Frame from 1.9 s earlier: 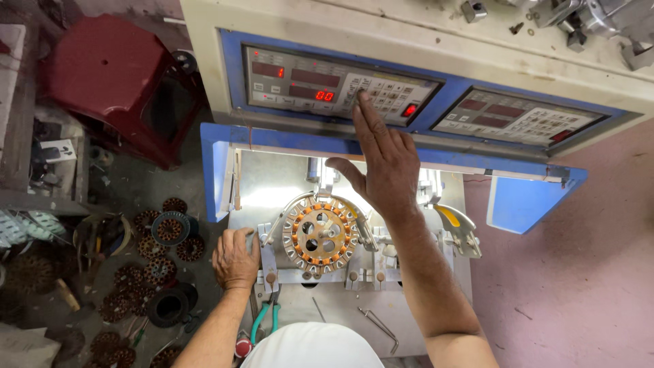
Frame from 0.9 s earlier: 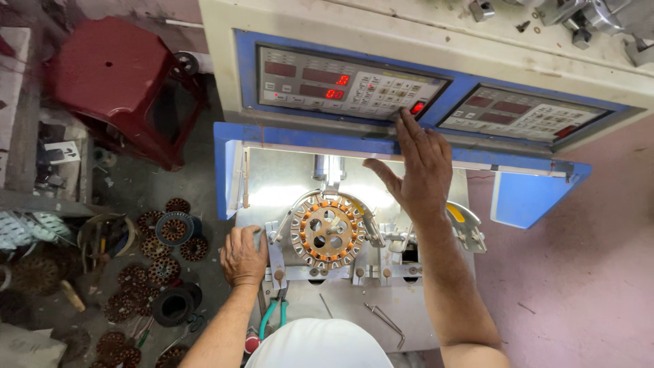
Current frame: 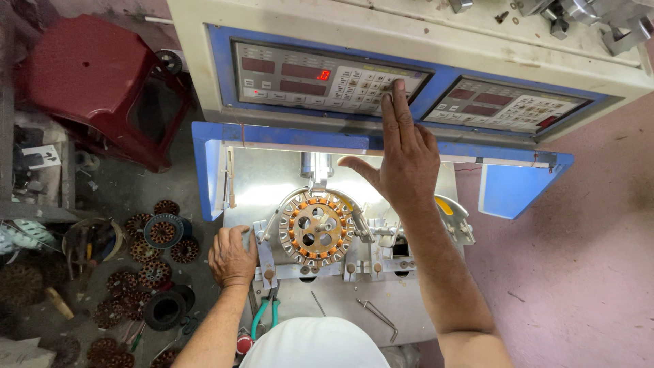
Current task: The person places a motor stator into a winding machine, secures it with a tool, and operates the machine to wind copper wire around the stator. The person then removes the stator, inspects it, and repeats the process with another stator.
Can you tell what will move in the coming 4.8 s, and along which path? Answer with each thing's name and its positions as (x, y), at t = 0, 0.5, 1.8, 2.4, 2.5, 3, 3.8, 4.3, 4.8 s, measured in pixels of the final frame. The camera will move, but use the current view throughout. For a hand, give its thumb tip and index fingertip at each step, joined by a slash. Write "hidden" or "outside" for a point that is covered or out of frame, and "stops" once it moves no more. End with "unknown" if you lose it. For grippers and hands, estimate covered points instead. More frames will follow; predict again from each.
right hand: (339, 166)/(389, 97) (341, 163)/(380, 112) (324, 159)/(359, 101) (322, 158)/(360, 98) (322, 159)/(361, 99) (323, 160)/(361, 100) (325, 160)/(355, 110) (333, 159)/(366, 113) (334, 159)/(371, 113)

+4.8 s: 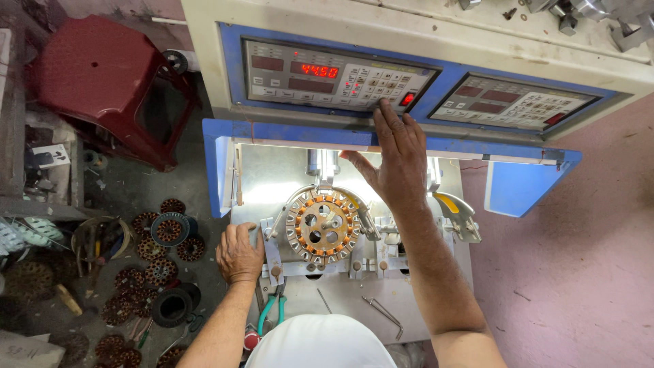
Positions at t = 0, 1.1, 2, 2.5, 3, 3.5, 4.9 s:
thin copper wire: hidden hidden hidden (329, 196) (353, 249) (352, 283) (355, 219)
left hand: (261, 233)/(250, 227) (262, 231)/(253, 226) (259, 238)/(253, 239) (257, 309)/(250, 305) (261, 349)/(240, 353) (268, 353)/(251, 349) (274, 346)/(254, 346)
right hand: (341, 157)/(378, 112) (341, 155)/(375, 112) (359, 184)/(379, 163) (333, 201)/(332, 190) (355, 257)/(354, 254) (372, 294)/(368, 289) (356, 222)/(358, 218)

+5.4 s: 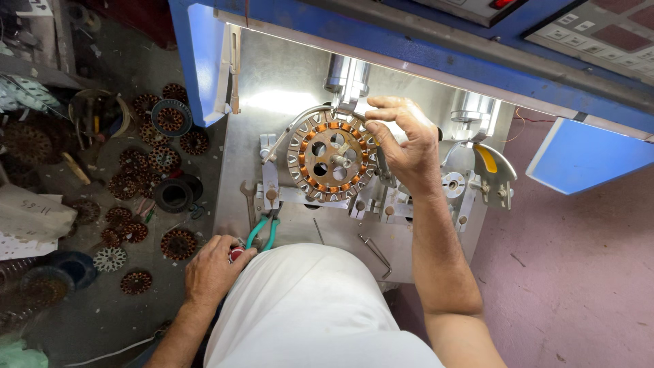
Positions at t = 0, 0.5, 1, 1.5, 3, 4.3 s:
thin copper wire: (365, 120) hidden hidden hidden (365, 97) (388, 127)
left hand: (255, 253)/(235, 251) (255, 257)/(237, 248) (255, 269)/(240, 243) (247, 265)/(232, 241) stops
right hand: (370, 123)/(372, 113) (370, 131)/(373, 113) (378, 154)/(391, 128) (383, 162)/(403, 130) (363, 97)/(360, 98) (388, 128)/(388, 129)

